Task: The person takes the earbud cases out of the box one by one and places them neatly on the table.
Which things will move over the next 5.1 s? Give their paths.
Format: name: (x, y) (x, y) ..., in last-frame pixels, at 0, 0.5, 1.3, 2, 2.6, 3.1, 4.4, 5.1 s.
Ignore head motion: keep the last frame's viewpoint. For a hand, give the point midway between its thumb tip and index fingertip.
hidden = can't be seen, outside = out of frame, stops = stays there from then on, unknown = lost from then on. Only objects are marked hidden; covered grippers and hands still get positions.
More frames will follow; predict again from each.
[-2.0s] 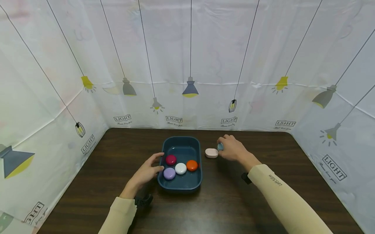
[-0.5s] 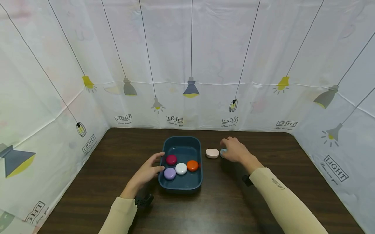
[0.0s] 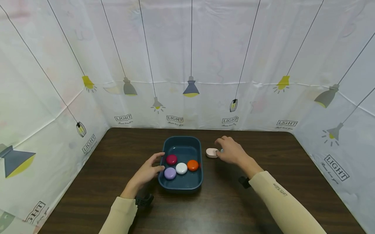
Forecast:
white round earbud case: (181, 168) (181, 168) (181, 168) (181, 168) (179, 169) (179, 170) (184, 163) (197, 156)
right hand: (220, 147) (211, 150) (195, 161) (185, 165) (181, 169) (181, 171) (186, 164) (199, 157)

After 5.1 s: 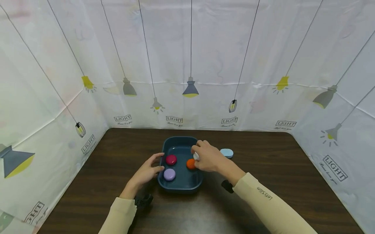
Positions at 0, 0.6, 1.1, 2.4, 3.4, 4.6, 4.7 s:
white round earbud case: (196, 156) (211, 152) (223, 149) (237, 152) hidden (241, 154) (241, 154)
right hand: (198, 158) (213, 153) (225, 150) (239, 152) (237, 147) (214, 153) (213, 155)

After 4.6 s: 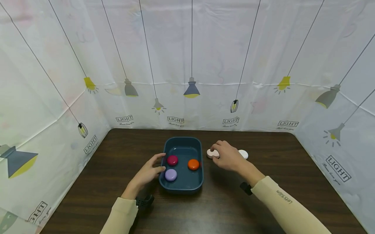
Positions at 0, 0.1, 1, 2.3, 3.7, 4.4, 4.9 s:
orange round earbud case: (193, 164) (193, 164) (193, 164) hidden (183, 167) stops
right hand: (216, 154) (214, 155) (200, 160) (188, 165) (187, 167) stops

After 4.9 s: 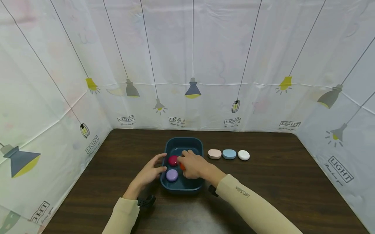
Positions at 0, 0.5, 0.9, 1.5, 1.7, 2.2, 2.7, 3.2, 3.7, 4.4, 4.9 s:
orange round earbud case: (183, 166) (187, 165) (192, 160) (202, 155) (206, 155) (212, 158) (214, 164) (213, 166) stops
right hand: (185, 166) (189, 165) (194, 162) (205, 157) (209, 156) (214, 159) (215, 163) (215, 165) (216, 164) (211, 156) (202, 157)

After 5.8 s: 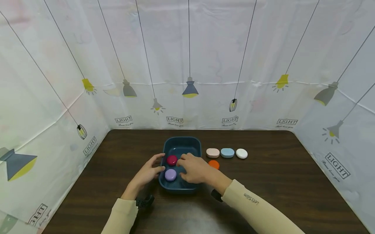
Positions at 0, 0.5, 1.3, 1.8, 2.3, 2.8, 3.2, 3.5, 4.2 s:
lavender round earbud case: (171, 175) (171, 175) (170, 175) (172, 175) (175, 175) (177, 170) (183, 165) (187, 161) (203, 157)
right hand: (183, 170) (177, 176) (174, 176) (176, 176) (179, 177) (181, 172) (184, 165) (190, 162) (204, 158)

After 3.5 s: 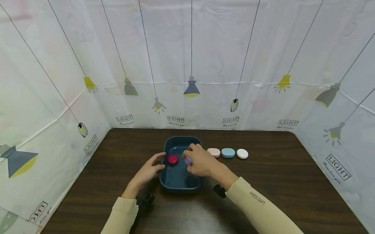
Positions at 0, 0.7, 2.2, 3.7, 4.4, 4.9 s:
lavender round earbud case: (188, 161) (204, 157) (227, 166) hidden hidden (231, 165)
right hand: (190, 162) (205, 158) (229, 167) (219, 157) (201, 153) (191, 154)

